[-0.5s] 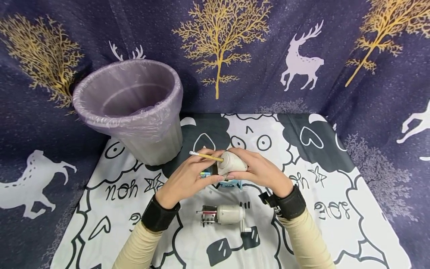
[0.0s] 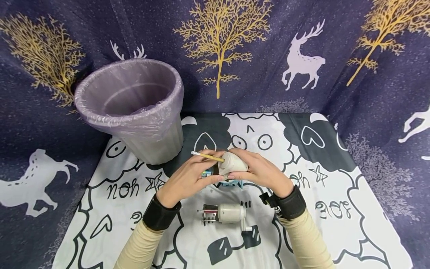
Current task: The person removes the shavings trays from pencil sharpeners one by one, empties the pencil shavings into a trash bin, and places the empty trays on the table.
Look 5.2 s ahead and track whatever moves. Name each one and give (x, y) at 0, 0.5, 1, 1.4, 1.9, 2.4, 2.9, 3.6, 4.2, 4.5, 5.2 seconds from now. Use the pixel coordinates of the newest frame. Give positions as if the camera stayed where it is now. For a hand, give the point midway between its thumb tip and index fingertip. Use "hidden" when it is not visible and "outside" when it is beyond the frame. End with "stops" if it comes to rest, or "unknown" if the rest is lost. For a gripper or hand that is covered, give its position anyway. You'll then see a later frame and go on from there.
white pencil sharpener with yellow pencil inserted: (232, 164) (236, 164) (236, 166) (241, 164) (247, 160) (245, 143) (229, 149) stops
smoky transparent shavings tray: (215, 168) (216, 168) (215, 170) (214, 168) (211, 164) (205, 165) (204, 164) (195, 162) (128, 105) (108, 96) (109, 91)
left hand: (222, 169) (223, 167) (223, 174) (217, 170) (207, 168) (199, 166) (197, 166) (190, 165) (117, 107) (100, 96) (107, 91)
right hand: (226, 165) (229, 166) (230, 167) (235, 166) (240, 160) (239, 145) (226, 148) stops

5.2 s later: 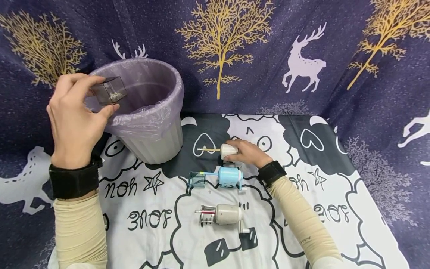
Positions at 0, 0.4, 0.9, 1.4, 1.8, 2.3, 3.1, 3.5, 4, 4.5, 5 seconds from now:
smoky transparent shavings tray: (110, 90) (111, 89) (114, 93) (117, 96) (119, 97) (115, 87) (123, 92) (179, 146) (188, 160) (195, 162) (199, 162)
left hand: (107, 90) (103, 90) (108, 92) (112, 94) (115, 95) (108, 85) (114, 94) (172, 147) (182, 163) (189, 161) (193, 161)

